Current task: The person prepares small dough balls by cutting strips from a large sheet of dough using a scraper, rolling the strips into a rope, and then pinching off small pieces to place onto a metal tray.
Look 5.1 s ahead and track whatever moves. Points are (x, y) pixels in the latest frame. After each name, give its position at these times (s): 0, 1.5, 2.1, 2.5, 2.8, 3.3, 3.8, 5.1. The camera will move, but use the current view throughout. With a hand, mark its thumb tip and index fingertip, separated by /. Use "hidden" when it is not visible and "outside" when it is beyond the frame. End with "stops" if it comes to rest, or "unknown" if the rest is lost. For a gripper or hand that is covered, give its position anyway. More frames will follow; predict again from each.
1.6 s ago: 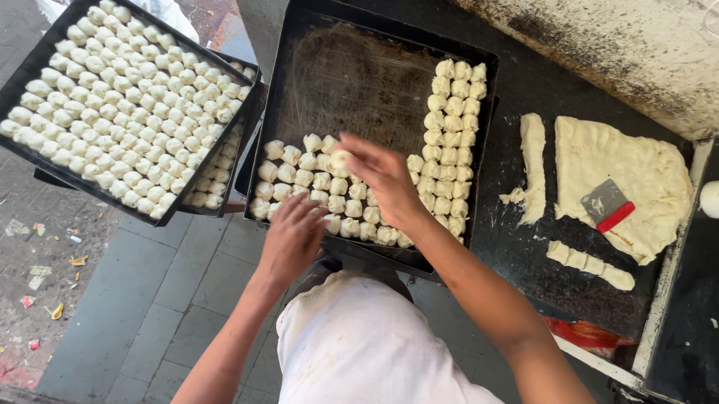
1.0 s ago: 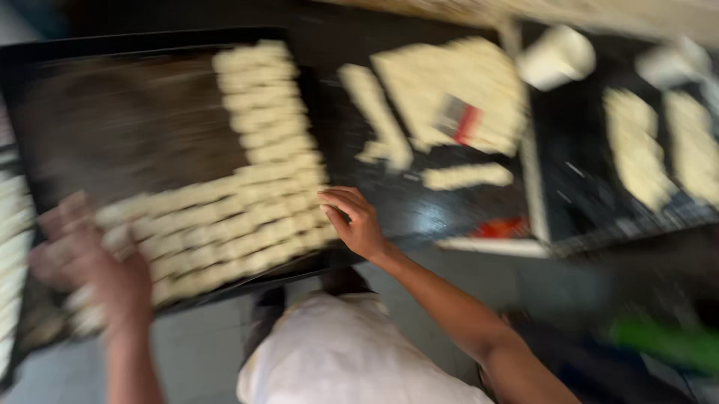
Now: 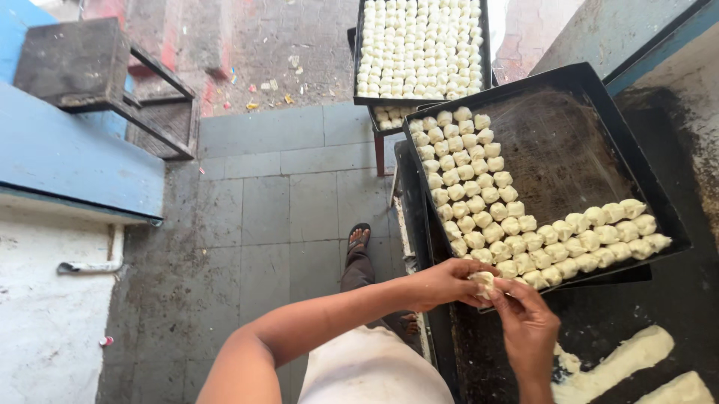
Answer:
small dough ball: (483, 284) (485, 249) (398, 165) hidden hidden hidden hidden hidden
small dough ball: hidden hidden hidden hidden hidden hidden (497, 337) (528, 360)
left hand: (485, 286)/(498, 275) (484, 251)/(498, 243) (376, 174)/(368, 129) (422, 185)/(431, 159) (472, 173)/(478, 140) (491, 317)/(518, 307) (492, 335)/(505, 329) (524, 339)/(540, 342)
right hand: (492, 294)/(496, 281) (522, 398)/(550, 403) (406, 175)/(404, 169) (477, 158)/(479, 150) (550, 337)/(568, 337) outside (511, 384)/(531, 376) (535, 391)/(548, 384)

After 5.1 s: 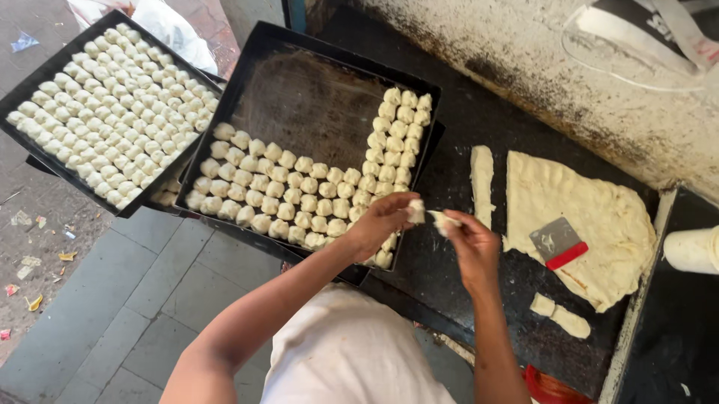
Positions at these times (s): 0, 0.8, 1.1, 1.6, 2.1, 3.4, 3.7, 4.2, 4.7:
small dough ball: (427, 215) (446, 251) (424, 227) (406, 221) (355, 194) (353, 150) (346, 152) (334, 155) (334, 155)
small dough ball: hidden hidden hidden hidden hidden hidden hidden (490, 289) (444, 234)
left hand: (412, 208)/(420, 198) (445, 252)/(444, 224) (417, 225)/(424, 215) (404, 226)/(407, 217) (350, 203)/(355, 177) (359, 162)/(359, 155) (382, 192)/(384, 154) (481, 297)/(493, 272) (434, 252)/(445, 235)
right hand: (447, 225)/(448, 213) (447, 256)/(441, 239) (429, 255)/(429, 235) (418, 239)/(420, 236) (358, 210)/(358, 197) (455, 265)/(458, 257) (478, 310)/(485, 304) (485, 292)/(486, 283) (446, 243)/(441, 226)

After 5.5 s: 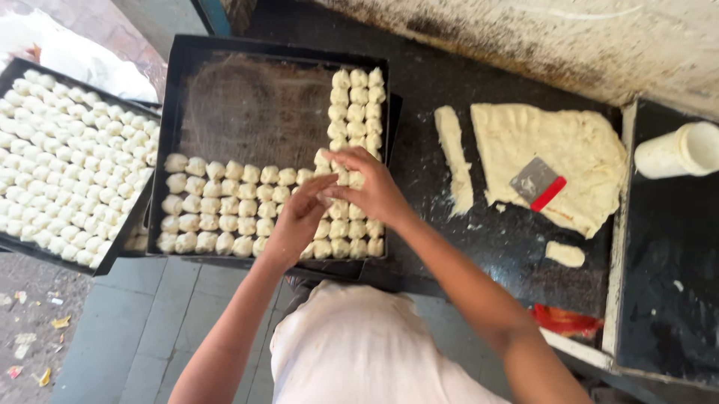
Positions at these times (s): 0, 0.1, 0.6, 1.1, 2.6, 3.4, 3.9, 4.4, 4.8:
metal dough scraper with red handle: (538, 183) (538, 183) (538, 183) (538, 183) (475, 239) (527, 201) stops
short scored dough strip: (565, 255) (565, 255) (565, 255) (553, 272) (450, 249) (451, 239) (452, 231) stops
small dough ball: (335, 186) (307, 195) (283, 170) (294, 159) stops
small dough ball: hidden hidden hidden hidden (432, 249) (450, 236) (395, 206) (287, 171) (276, 162)
left hand: (328, 209)/(339, 183) (309, 201)/(321, 172) (277, 175)/(285, 160) (395, 196)/(397, 178) (430, 246)/(427, 244) (439, 232)/(447, 222) (387, 211)/(392, 192) (275, 167)/(295, 150) (267, 151)/(267, 142)
right hand: (327, 198)/(325, 161) (311, 184)/(299, 170) (351, 166)/(349, 150) (567, 269)/(582, 274) (490, 244)/(506, 231) (457, 243)/(460, 236) (408, 236)/(406, 222) (305, 182)/(296, 156) (313, 155)/(305, 136)

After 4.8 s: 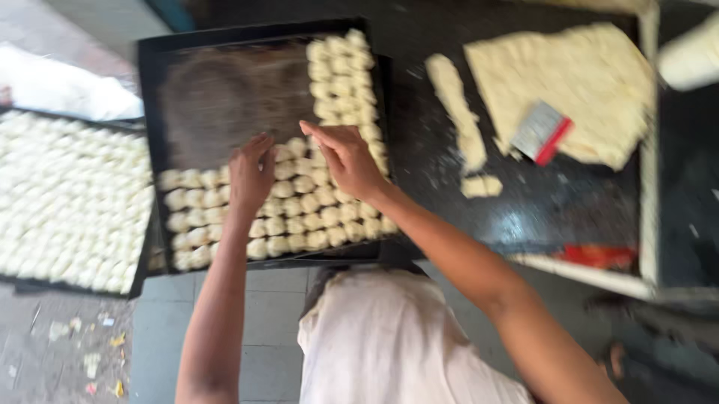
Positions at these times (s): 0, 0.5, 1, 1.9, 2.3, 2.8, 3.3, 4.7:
short scored dough strip: (481, 186) (491, 178) (518, 175) (462, 154) (428, 158) (371, 163) (340, 175) hidden
small dough ball: (276, 153) (286, 140) stops
left hand: (264, 143)/(262, 133) (483, 181)/(484, 154) (497, 184)/(498, 153) (454, 165)/(450, 150) (409, 169)/(407, 153) (367, 167)/(358, 146) (338, 191)/(334, 165) (531, 220)/(521, 154)
right hand: (317, 139)/(304, 121) (492, 181)/(494, 173) (506, 173)/(505, 156) (482, 192)/(479, 169) (439, 191)/(434, 183) (443, 173)/(446, 143) (342, 184)/(331, 154) (465, 165)/(459, 144)

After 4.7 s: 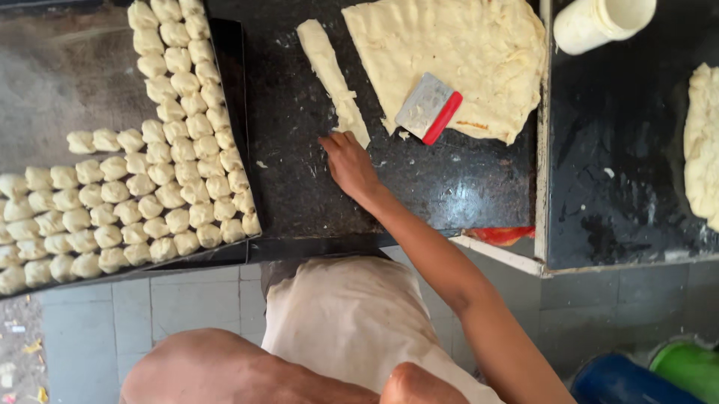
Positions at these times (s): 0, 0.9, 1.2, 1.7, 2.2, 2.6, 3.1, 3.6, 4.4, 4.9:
metal dough scraper with red handle: (428, 109) (428, 109) (428, 109) (428, 109) (428, 109) (428, 109) (428, 109) (428, 109) (437, 139) (514, 211)
long dough strip: (334, 82) (355, 118) (385, 129) (454, 159) (459, 175) (458, 167) (453, 173) (450, 172) (433, 193) (440, 192)
left hand: (244, 242)/(218, 168) (333, 81)/(320, 66) (374, 127)/(368, 101) (397, 185)/(415, 161) (411, 191)/(407, 170) (405, 175)/(405, 168) (385, 173)/(383, 163) (355, 170)/(358, 160) (371, 203)/(360, 179) (393, 197)/(395, 175)
right hand: (330, 159)/(318, 137) (365, 150)/(366, 138) (414, 171)/(414, 151) (493, 190)/(486, 161) (468, 191)/(456, 162) (444, 194)/(431, 161) (428, 195)/(422, 163) (404, 195)/(397, 161) (452, 153)/(480, 153) (528, 217)/(543, 212)

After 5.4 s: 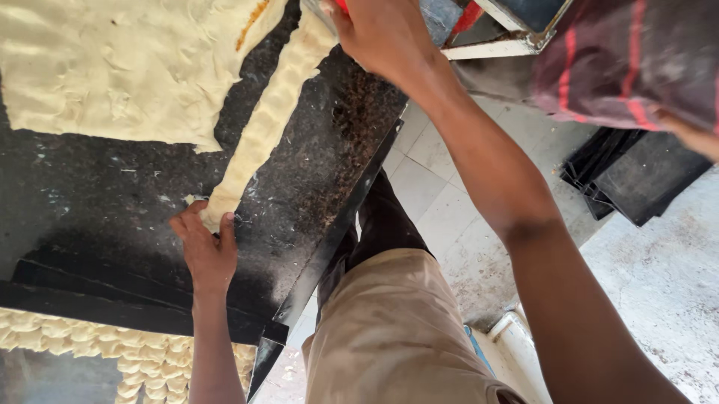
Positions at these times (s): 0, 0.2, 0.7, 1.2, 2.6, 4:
metal dough scraper with red handle: (328, 9) (309, 17) (282, 47) (258, 56) (212, 141) (177, 191)
long dough strip: (273, 110) (274, 116) (267, 121) (263, 118) (262, 125) (250, 234)
left hand: (231, 214)/(206, 202) (230, 215)/(204, 203) (231, 217)/(205, 204) (226, 215)/(201, 203) (229, 210)/(205, 198) (251, 274)/(237, 265)
right hand: (338, 17)/(344, 3) (320, 35)/(327, 6) (284, 42)/outside (269, 70)/(269, 16) (236, 146)/(236, 119) (152, 198)/(142, 172)

